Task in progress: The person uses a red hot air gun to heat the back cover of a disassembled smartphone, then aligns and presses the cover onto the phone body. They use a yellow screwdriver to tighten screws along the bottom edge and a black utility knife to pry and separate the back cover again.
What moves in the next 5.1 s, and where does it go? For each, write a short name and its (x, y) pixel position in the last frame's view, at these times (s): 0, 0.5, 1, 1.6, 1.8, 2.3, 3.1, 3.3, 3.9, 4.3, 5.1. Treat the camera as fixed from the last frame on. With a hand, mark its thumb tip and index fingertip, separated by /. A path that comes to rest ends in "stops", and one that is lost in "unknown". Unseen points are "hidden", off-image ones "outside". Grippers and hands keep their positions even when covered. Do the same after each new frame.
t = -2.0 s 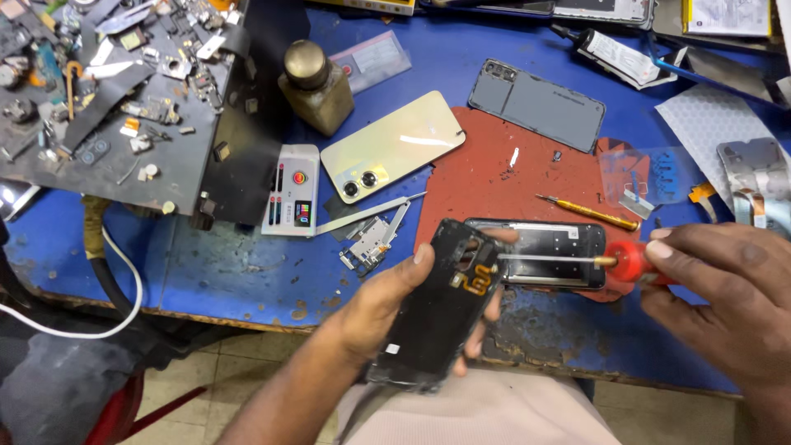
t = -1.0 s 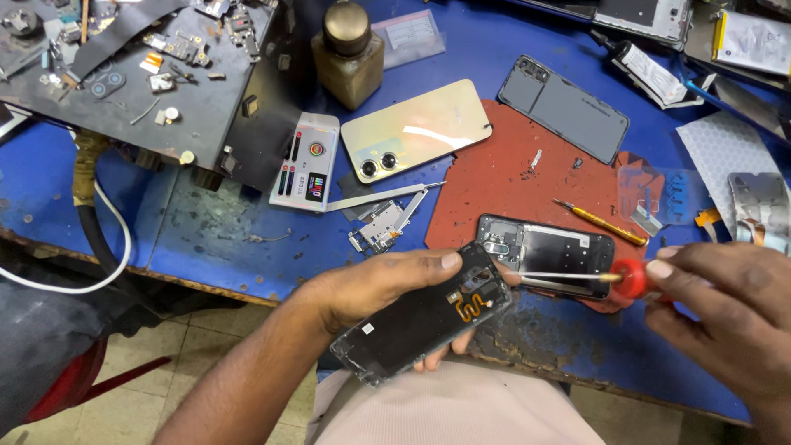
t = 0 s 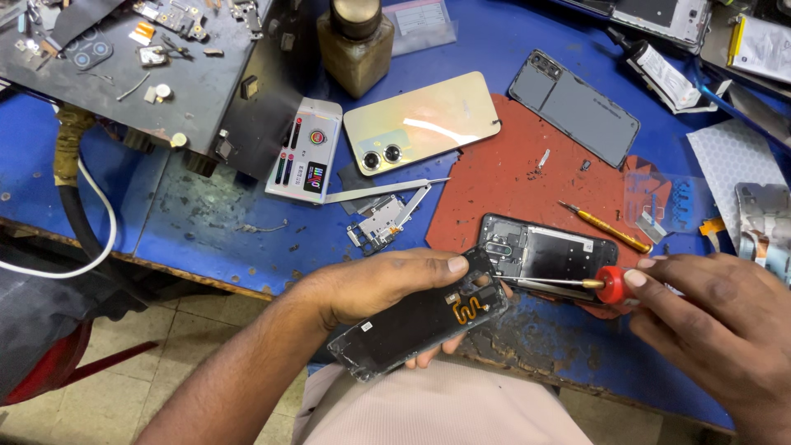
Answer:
black phone back cover with orange flex cable: (419, 319) (420, 320) (420, 321) (419, 319) (419, 319) (418, 318) (430, 301) stops
red-handled tool with thin metal shaft: (611, 284) (606, 288) (606, 290) (610, 294) (606, 296) (603, 300) (593, 293) (580, 295) (568, 300) (564, 300) (546, 289)
left hand: (461, 261)/(484, 309) (466, 264)/(459, 331) (468, 264)/(456, 338) (460, 259)/(460, 325) (462, 259)/(459, 325) (458, 260)/(460, 323) (449, 240)/(481, 297) (437, 246)/(481, 278) (428, 250)/(473, 279) (431, 254)/(480, 247) (435, 241)/(484, 235)
right hand: (630, 307)/(632, 272) (631, 309)/(632, 277) (631, 310)/(632, 281) (634, 311)/(636, 280) (635, 310)/(634, 282) (627, 316)/(629, 288) (605, 308)/(623, 287) (592, 314)/(611, 288) (581, 322)/(597, 298) (576, 323)/(574, 323) (562, 309)/(576, 287)

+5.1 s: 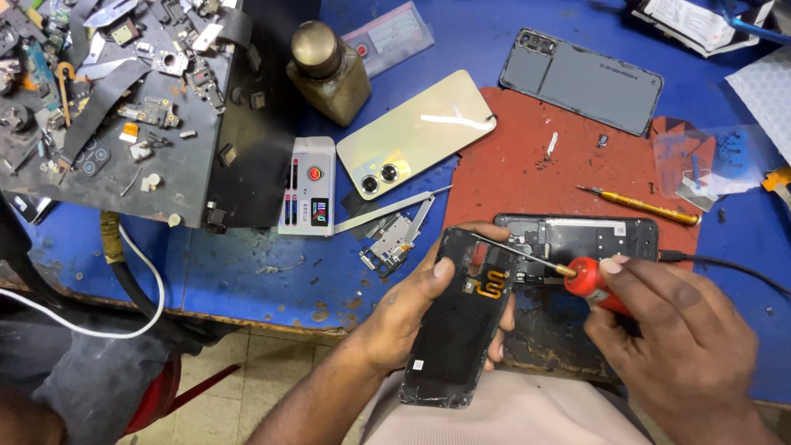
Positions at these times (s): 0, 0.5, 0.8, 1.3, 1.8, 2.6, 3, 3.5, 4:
black phone back cover with orange flex cable: (457, 318) (461, 323) (460, 324) (460, 324) (461, 326) (461, 331) (461, 315) (458, 257) (472, 264)
red-handled tool with thin metal shaft: (585, 278) (583, 278) (588, 277) (594, 280) (593, 284) (592, 285) (608, 285) (601, 294) (579, 294)
left hand: (443, 255)/(504, 233) (449, 259)/(507, 242) (448, 261)/(506, 243) (449, 259)/(506, 245) (453, 264)/(507, 247) (454, 267)/(510, 257) (444, 258)/(503, 226) (457, 249)/(451, 180) (473, 263)/(473, 202)
right hand: (607, 297)/(616, 273) (610, 295)/(611, 270) (607, 296)/(616, 276) (619, 297)/(623, 276) (614, 304)/(618, 277) (623, 300)/(619, 279) (623, 308)/(642, 267) (602, 320)/(633, 277) (589, 320)/(606, 279)

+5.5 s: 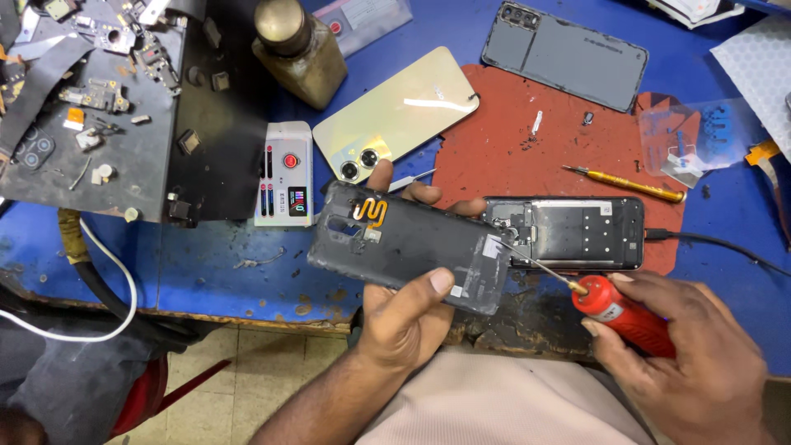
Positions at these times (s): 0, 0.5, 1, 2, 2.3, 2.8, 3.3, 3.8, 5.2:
black phone back cover with orange flex cable: (409, 247) (407, 252) (411, 257) (413, 263) (414, 263) (413, 263) (406, 261) stops
left hand: (442, 281)/(391, 172) (432, 258)/(434, 204) (446, 268)/(444, 213) (450, 282)/(451, 225) (449, 282)/(452, 225) (446, 282)/(454, 225) (440, 277)/(444, 220) (441, 272)/(443, 219) (445, 268)/(434, 208)
right hand: (591, 323)/(630, 282) (609, 320)/(636, 278) (606, 315)/(629, 285) (623, 309)/(633, 278) stops

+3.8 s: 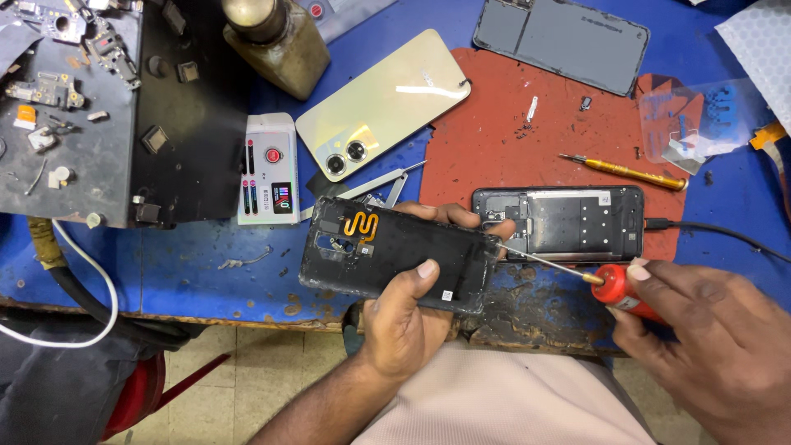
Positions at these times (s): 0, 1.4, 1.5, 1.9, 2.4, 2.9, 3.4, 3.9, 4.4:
black phone back cover with orange flex cable: (399, 253) (400, 251) (399, 251) (403, 252) (400, 252) (393, 249) (382, 244) (381, 243) (387, 240)
red-handled tool with thin metal shaft: (613, 286) (605, 286) (600, 290) (602, 284) (596, 294) (584, 315) (575, 317) (557, 328) (558, 318)
left hand: (434, 268)/(435, 212) (438, 264)/(426, 201) (437, 265)/(425, 203) (443, 268)/(434, 205) (440, 266)/(428, 206) (434, 261)/(425, 203) (419, 256)/(405, 194) (413, 256)/(400, 194) (425, 260)/(421, 209)
right hand: (628, 302)/(644, 273) (623, 300)/(637, 271) (616, 305)/(633, 275) (621, 298)/(633, 269) (611, 308)/(625, 282) (595, 339)/(611, 301) (585, 338)/(606, 298) (571, 351)/(588, 311) (567, 340)/(586, 296)

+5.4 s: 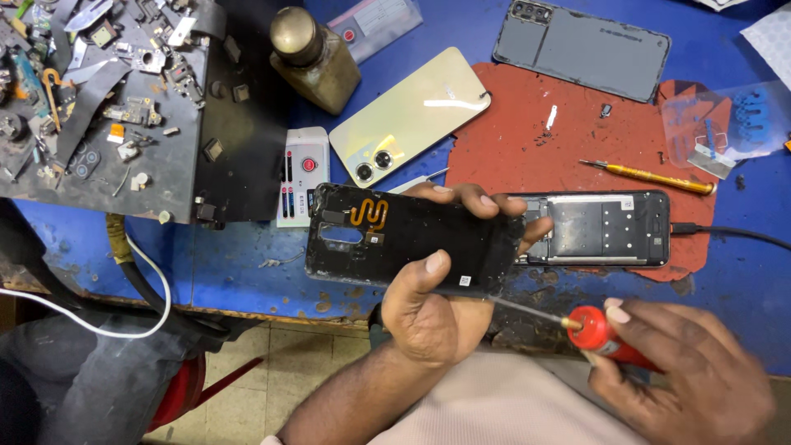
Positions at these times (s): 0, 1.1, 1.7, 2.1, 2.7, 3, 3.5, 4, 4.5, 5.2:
black phone back cover with orange flex cable: (414, 241) (432, 245) (450, 241) (496, 277) (497, 290) (495, 298) (495, 304) (492, 309) (491, 300) (491, 295)
red-handled tool with thin metal shaft: (590, 329) (620, 285) (625, 289) (678, 258) (705, 255) (704, 257) (673, 271) (681, 270) (699, 260) (678, 267)
left hand: (442, 262)/(447, 211) (462, 259)/(492, 193) (474, 262)/(490, 201) (484, 309)/(519, 299) (479, 318)/(510, 312) (477, 322)/(494, 326) (473, 329)/(486, 337) (469, 331)/(480, 340) (472, 321)/(487, 326) (474, 316)/(496, 318)
right hand: (595, 342)/(624, 303) (625, 313)/(647, 285) (626, 316)/(658, 278) (705, 267)/(708, 241) (747, 274)/(741, 248) (739, 267)/(723, 243) (701, 278)/(684, 256) (716, 288)/(693, 253) (735, 269)/(711, 242) (701, 272)/(698, 247)

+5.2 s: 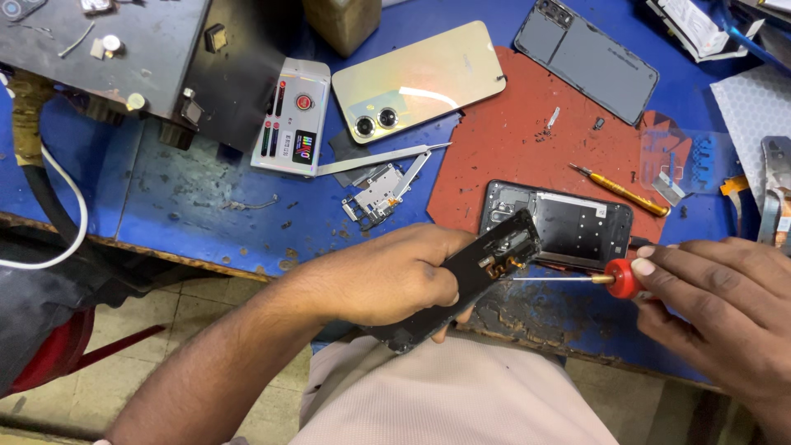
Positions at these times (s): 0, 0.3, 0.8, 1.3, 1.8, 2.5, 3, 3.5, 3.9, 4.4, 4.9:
black phone back cover with orange flex cable: (465, 278) (468, 279) (471, 282) (470, 281) (472, 281) (477, 279) (485, 278) (492, 267) (404, 160) (390, 189) (382, 187)
red-handled tool with thin metal shaft: (622, 278) (622, 280) (615, 283) (616, 284) (606, 288) (582, 295) (560, 300) (545, 302) (565, 276) (556, 272) (544, 284)
left hand: (446, 296)/(464, 302) (452, 300)/(472, 304) (454, 301)/(471, 305) (457, 300)/(478, 304) (455, 299)/(476, 302) (462, 294)/(482, 297) (468, 287)/(484, 297) (475, 273)/(482, 287) (401, 166)/(443, 121) (402, 195)/(388, 102) (397, 195)/(381, 108)
right hand: (638, 285)/(644, 263) (640, 287)/(645, 264) (632, 289)/(640, 269) (636, 289)/(640, 266) (625, 292)/(629, 274) (601, 302)/(601, 281) (579, 316)/(577, 289) (572, 323)/(567, 295) (575, 294)/(596, 264) (559, 293)/(588, 259) (544, 303)/(577, 271)

